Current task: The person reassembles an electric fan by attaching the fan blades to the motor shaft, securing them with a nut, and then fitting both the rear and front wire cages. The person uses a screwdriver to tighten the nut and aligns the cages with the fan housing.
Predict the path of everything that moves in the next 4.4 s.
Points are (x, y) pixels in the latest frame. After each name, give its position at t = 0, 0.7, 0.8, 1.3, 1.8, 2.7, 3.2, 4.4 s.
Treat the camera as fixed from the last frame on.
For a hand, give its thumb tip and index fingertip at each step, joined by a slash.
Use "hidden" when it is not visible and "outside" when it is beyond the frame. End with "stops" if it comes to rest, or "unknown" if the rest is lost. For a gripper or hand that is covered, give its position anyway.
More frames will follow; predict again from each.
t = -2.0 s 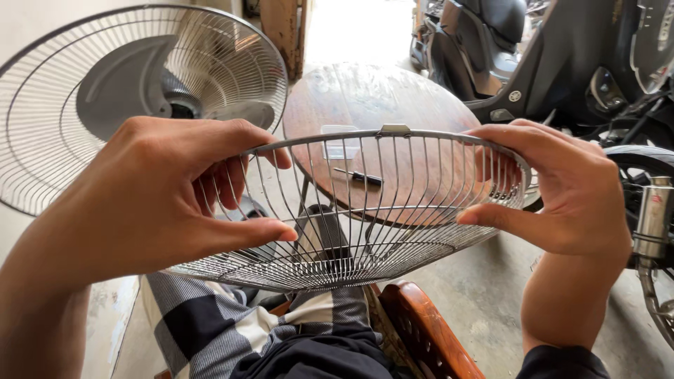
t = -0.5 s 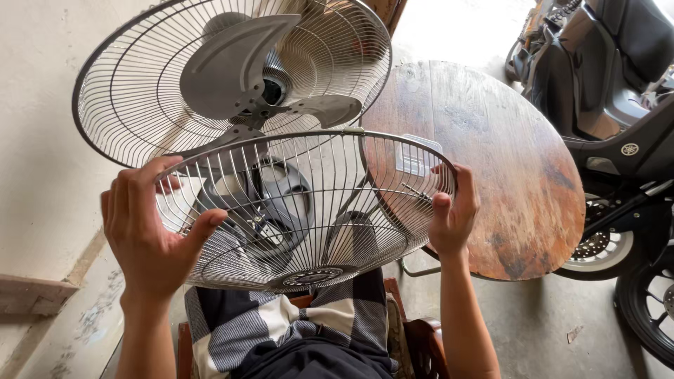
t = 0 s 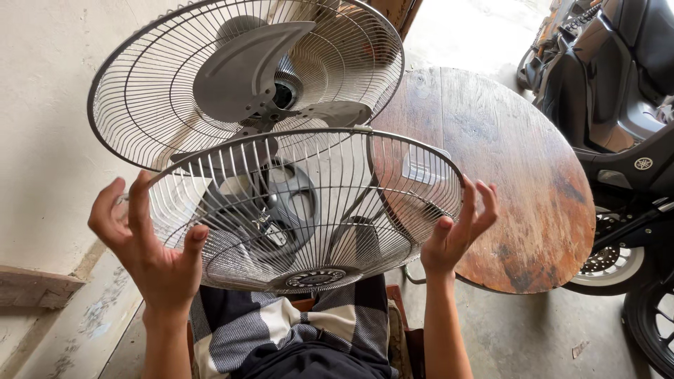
front wire fan cage: (307, 211) (294, 222) (295, 223) (293, 204) (278, 148) (278, 144) stops
left hand: (199, 231)/(144, 176) (176, 258)/(105, 228) (176, 256)/(117, 228) (172, 244)/(114, 219) (155, 192)/(87, 172) (156, 180)/(94, 159) (154, 181)/(100, 160) (150, 177)/(92, 152)
right hand: (450, 222)/(468, 181) (443, 246)/(461, 216) (442, 246)/(453, 213) (445, 219)/(455, 185) (437, 161)/(443, 135) (430, 154)/(440, 132) (427, 153)/(439, 129) (426, 150)/(430, 128)

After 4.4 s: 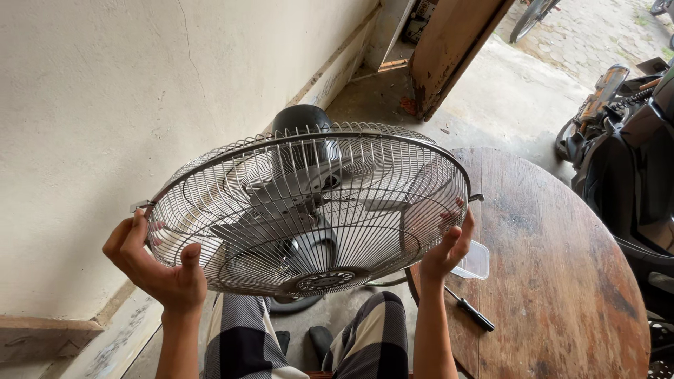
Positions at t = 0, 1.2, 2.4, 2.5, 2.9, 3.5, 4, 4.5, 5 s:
front wire fan cage: (311, 215) (301, 201) (300, 209) (302, 212) (304, 231) (307, 207) (307, 201) stops
left hand: (194, 249)/(143, 217) (178, 217)/(140, 191) (169, 224)/(138, 201) (168, 223)/(140, 203) (164, 232)/(140, 221) (177, 212)/(149, 192) (178, 208)/(146, 181) (171, 206)/(145, 176) (172, 207)/(148, 174)
right hand: (459, 231)/(461, 203) (450, 229)/(449, 207) (456, 233)/(448, 216) (459, 234)/(451, 220) (468, 244)/(459, 234) (459, 229)/(450, 213) (455, 225)/(452, 211) (454, 226)/(445, 214) (451, 226)/(442, 220)

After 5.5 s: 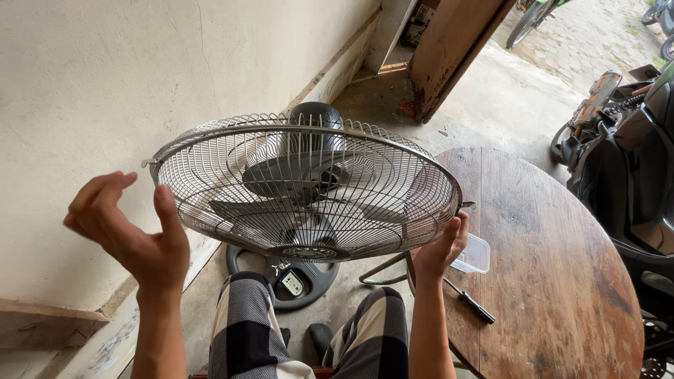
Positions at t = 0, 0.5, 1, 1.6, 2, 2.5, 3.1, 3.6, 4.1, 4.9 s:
front wire fan cage: (309, 195) (304, 194) (303, 194) (300, 193) (299, 192) (304, 185) (325, 187) (333, 189) (337, 196) (344, 199)
left hand: (171, 194)/(143, 181) (351, 162)/(345, 133) (337, 151)/(334, 135) (343, 155)/(342, 132) (401, 190)/(393, 153) (430, 196)/(434, 179) (438, 197)/(437, 179) (435, 200)/(430, 190) (440, 205)/(429, 195) (447, 206)/(439, 189)
right hand: (458, 219)/(446, 215) (451, 226)/(444, 213) (447, 223)/(455, 213) (445, 224)/(448, 214) (443, 225)/(447, 213) (445, 217)/(451, 206) (442, 211)/(446, 204) (445, 208)/(449, 199) (444, 210)/(449, 202) (445, 210)/(455, 203)

